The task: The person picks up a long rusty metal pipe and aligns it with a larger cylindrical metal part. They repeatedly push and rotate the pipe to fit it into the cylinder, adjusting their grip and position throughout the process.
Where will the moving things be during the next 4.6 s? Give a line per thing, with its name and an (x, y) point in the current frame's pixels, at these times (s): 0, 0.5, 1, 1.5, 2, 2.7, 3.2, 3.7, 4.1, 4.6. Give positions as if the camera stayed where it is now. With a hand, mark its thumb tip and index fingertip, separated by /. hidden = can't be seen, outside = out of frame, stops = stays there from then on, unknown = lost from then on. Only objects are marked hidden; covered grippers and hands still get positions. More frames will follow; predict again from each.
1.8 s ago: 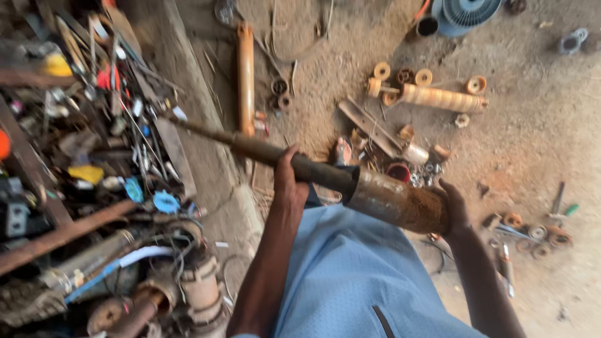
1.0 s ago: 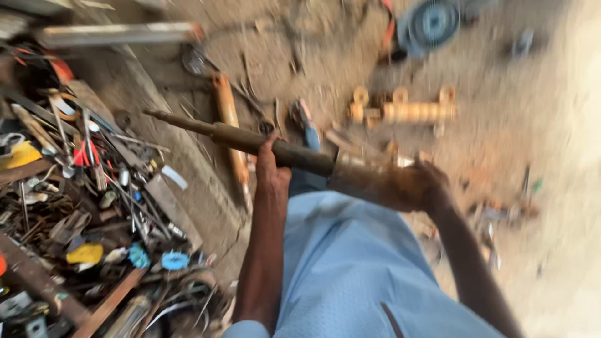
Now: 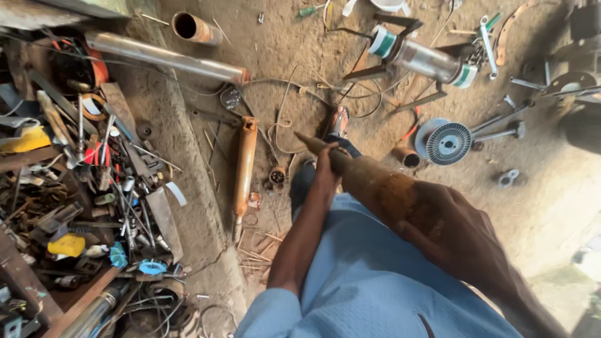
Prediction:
long rusty metal shaft with a wide sleeve: (357, 174) (347, 156) (308, 138) (299, 141) (310, 136) hidden hidden (317, 119) (455, 142) (451, 161)
left hand: (336, 139)/(338, 143) (328, 116)/(326, 123) (286, 101)/(284, 106) (277, 102)/(277, 103) (284, 93)/(280, 94) (288, 11)/(293, 17) outside/(226, 3) (278, 107)/(278, 101) (391, 121)/(394, 122) (414, 130)/(415, 134)
right hand: (398, 223)/(415, 177) (397, 206)/(418, 181) (386, 178)/(384, 176) (377, 180)/(367, 186) (381, 188)/(367, 193) (446, 144)/(434, 150) (436, 3)/(424, 4) (481, 101)/(463, 97) (588, 111)/(571, 115) (593, 195)/(592, 193)

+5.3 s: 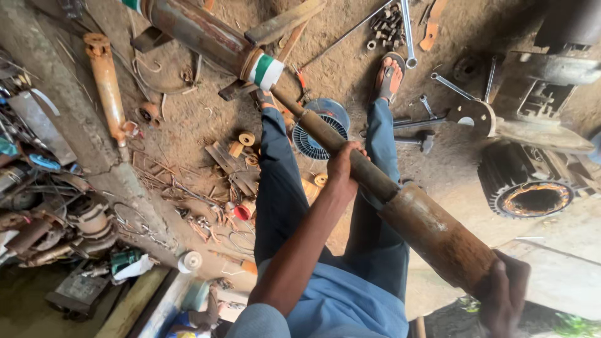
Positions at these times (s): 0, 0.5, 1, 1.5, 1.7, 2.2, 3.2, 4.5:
long rusty metal shaft with a wide sleeve: (387, 192) (392, 169) (387, 151) (361, 136) (356, 133) (352, 131) (347, 128) (339, 120)
left hand: (359, 142)/(358, 143) (361, 127)/(358, 127) (358, 117)/(353, 117) (332, 107)/(326, 107) (327, 102)/(321, 101) (324, 100)/(320, 98) (329, 108)/(322, 103) (319, 100)/(314, 94)
right hand: (501, 266)/(497, 257) (501, 222)/(496, 218) (479, 179)/(476, 180) (447, 155)/(445, 156) (440, 153)/(438, 155) (435, 148)/(430, 150) (424, 151)/(421, 154) (409, 140)/(405, 141)

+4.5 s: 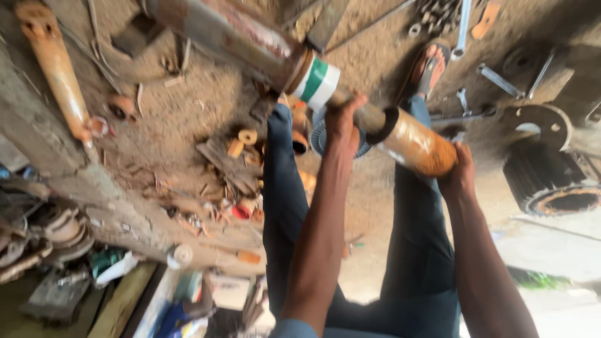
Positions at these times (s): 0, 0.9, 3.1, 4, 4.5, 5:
right hand: (460, 147)/(454, 147) (447, 142)/(433, 140) (455, 132)/(450, 133) (452, 132)/(447, 133) (447, 125)/(443, 126) (433, 119)/(430, 123)

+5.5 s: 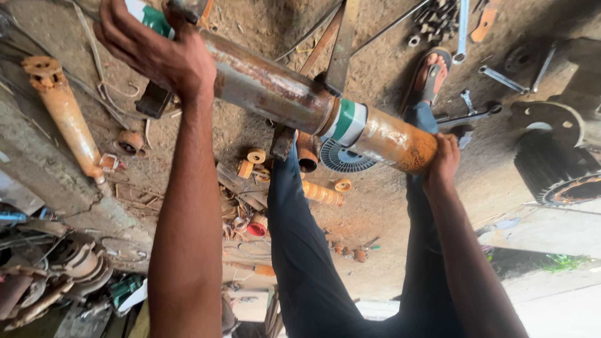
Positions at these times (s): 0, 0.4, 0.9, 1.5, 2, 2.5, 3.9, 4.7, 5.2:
long rusty metal shaft with a wide sleeve: (390, 139) (392, 138) (389, 136) (380, 128) (373, 127) (369, 131) (376, 122) (366, 115) (378, 118)
left hand: outside (173, 4)/outside (173, 10)/outside (329, 85)/(332, 77) (340, 107)/(334, 97) (330, 102)/(330, 102) (229, 32)/(162, 68) (218, 21)/(162, 61) (214, 23)/(152, 62)
right hand: (441, 135)/(436, 137) (440, 130)/(434, 130) (437, 126)/(433, 131) (431, 120)/(427, 131) (430, 122)/(425, 135) (421, 123)/(417, 134) (419, 113)/(396, 115) (414, 100)/(380, 106) (404, 107)/(387, 107)

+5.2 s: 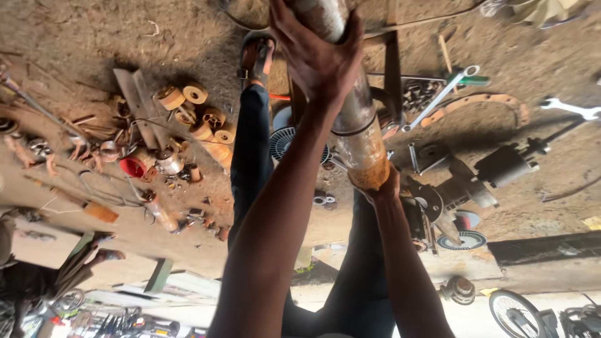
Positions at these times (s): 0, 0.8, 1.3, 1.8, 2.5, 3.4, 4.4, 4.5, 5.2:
long rusty metal shaft with a wide sleeve: (362, 152) (358, 147) (357, 147) (354, 146) (360, 135) (360, 155) (364, 155) stops
left hand: (357, 9)/outside (353, 12)/outside (354, 22)/outside (346, 14)/outside (353, 10)/outside (349, 13)/outside (357, 14)/outside (355, 9)/outside (353, 14)/outside
right hand: (386, 156)/(372, 148) (344, 175)/(383, 124) (357, 174)/(363, 126) (336, 167)/(381, 125) (342, 148)/(384, 110) (355, 176)/(354, 122) (390, 157)/(361, 162) (406, 164)/(376, 156) (394, 173)/(373, 164)

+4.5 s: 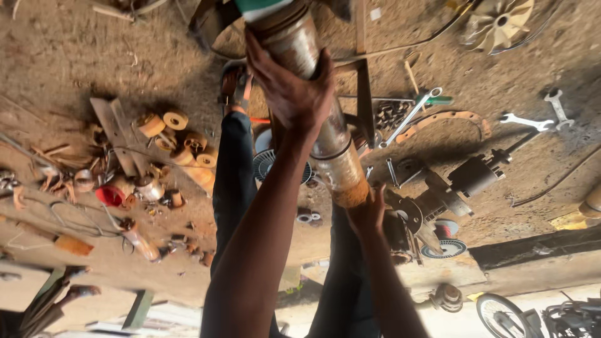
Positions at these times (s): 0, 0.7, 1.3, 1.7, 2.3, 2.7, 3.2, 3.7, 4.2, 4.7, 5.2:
long rusty metal shaft with a wide sleeve: (342, 175) (343, 177) (346, 176) (345, 178) (339, 169) (334, 153) (337, 164) (334, 160) (333, 161) (341, 166) (327, 173)
left hand: (328, 48)/(249, 32) (327, 52)/(248, 36) (330, 53)/(252, 39) (332, 52)/(251, 38) (326, 44)/(252, 33) (326, 43)/(246, 19) (328, 43)/(246, 24) (331, 48)/(256, 28) (337, 52)/(260, 29) (333, 49)/(252, 28) (295, 65)/(220, 58)
right hand: (382, 181)/(355, 174) (372, 190)/(352, 182) (352, 205)/(350, 189) (351, 209)/(352, 192) (380, 182)/(358, 171) (373, 172)/(353, 174) (371, 196)/(360, 184) (369, 181)/(348, 178) (371, 188)/(358, 178) (380, 184)/(359, 170) (363, 189)/(352, 184)

